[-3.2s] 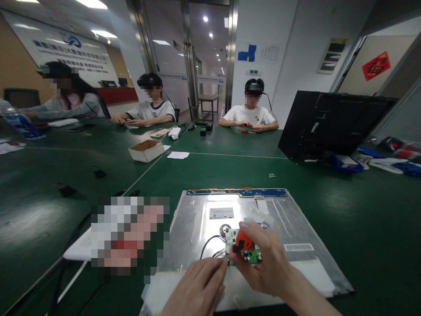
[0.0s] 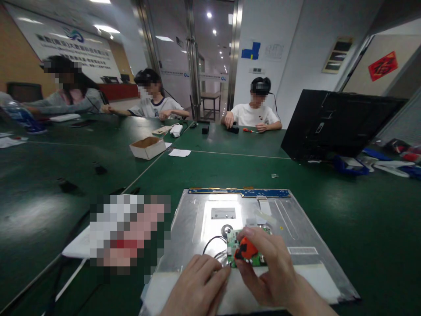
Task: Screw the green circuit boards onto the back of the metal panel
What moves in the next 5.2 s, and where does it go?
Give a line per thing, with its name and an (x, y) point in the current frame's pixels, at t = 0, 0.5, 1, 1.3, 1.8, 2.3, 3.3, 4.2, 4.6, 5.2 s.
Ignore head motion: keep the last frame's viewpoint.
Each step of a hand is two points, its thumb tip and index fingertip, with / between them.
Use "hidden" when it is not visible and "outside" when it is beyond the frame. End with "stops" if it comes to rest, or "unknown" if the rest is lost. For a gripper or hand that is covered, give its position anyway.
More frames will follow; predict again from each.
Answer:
left hand: (221, 282)/(236, 278) (225, 281)/(239, 268) (223, 282)/(236, 267) stops
right hand: (246, 259)/(244, 231) (249, 259)/(245, 231) (248, 252)/(247, 223) (241, 256)/(243, 232) (242, 255)/(241, 235) (241, 258)/(243, 232) (248, 256)/(245, 229) (243, 253)/(246, 233) (250, 248)/(244, 230) (245, 252)/(252, 236)

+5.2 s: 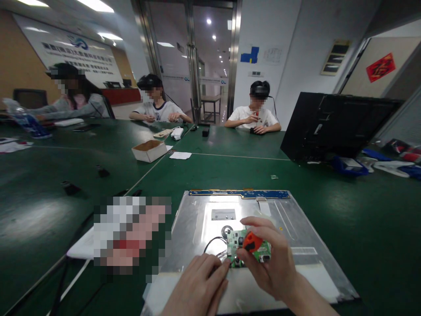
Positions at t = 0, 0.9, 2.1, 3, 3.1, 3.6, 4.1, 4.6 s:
orange and black screwdriver: (250, 244) (244, 243) (242, 240) (253, 242) (251, 243) (254, 245) (250, 245) (238, 239)
right hand: (245, 252)/(250, 235) (252, 253)/(249, 233) (251, 251)/(245, 229) (243, 253)/(258, 234) (246, 252)/(254, 236) (245, 251)/(257, 236) (244, 255)/(256, 236) (251, 249)/(241, 230)

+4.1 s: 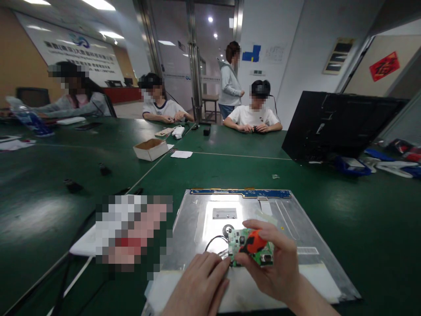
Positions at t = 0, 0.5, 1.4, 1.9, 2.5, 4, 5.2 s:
orange and black screwdriver: (252, 244) (240, 238) (254, 242) (245, 235) (243, 235) (245, 238) (248, 245)
left hand: (223, 280)/(236, 264) (224, 281)/(237, 264) (223, 280)/(236, 263) (224, 280)/(236, 263) (224, 279)/(237, 262) (223, 281)/(236, 264) (227, 266)/(236, 264)
right hand: (245, 254)/(258, 235) (253, 248)/(243, 229) (245, 250)/(259, 233) (249, 248)/(251, 227) (252, 246)/(247, 224) (252, 249)/(247, 227) (246, 251)/(246, 235)

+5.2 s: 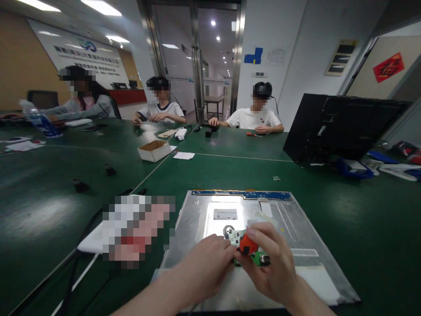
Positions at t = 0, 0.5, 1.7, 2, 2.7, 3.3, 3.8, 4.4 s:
left hand: (227, 266)/(236, 264) (228, 267)/(234, 268) stops
right hand: (245, 250)/(246, 235) (245, 252)/(250, 230) (249, 251)/(249, 224) (244, 247)/(245, 226) (244, 252)/(247, 226) (249, 250)/(249, 220) (244, 253)/(248, 228) (247, 251)/(248, 228)

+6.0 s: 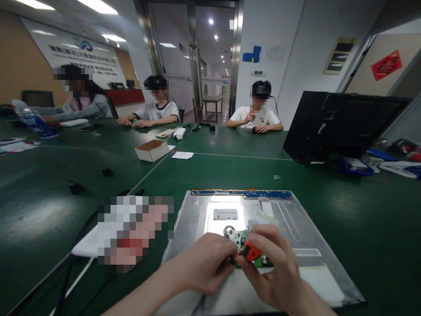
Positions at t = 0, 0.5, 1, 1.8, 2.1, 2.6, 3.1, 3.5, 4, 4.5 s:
orange and black screwdriver: (249, 251) (248, 249) (247, 243) (251, 249) (248, 247) (250, 247) (248, 242) stops
right hand: (248, 254)/(247, 240) (247, 254)/(246, 235) (254, 256)/(251, 231) (247, 255)/(249, 236) (251, 258)/(250, 232) (247, 252)/(252, 233) (252, 254)/(250, 229) (251, 252)/(248, 229) (249, 250)/(248, 235) (257, 255)/(251, 233)

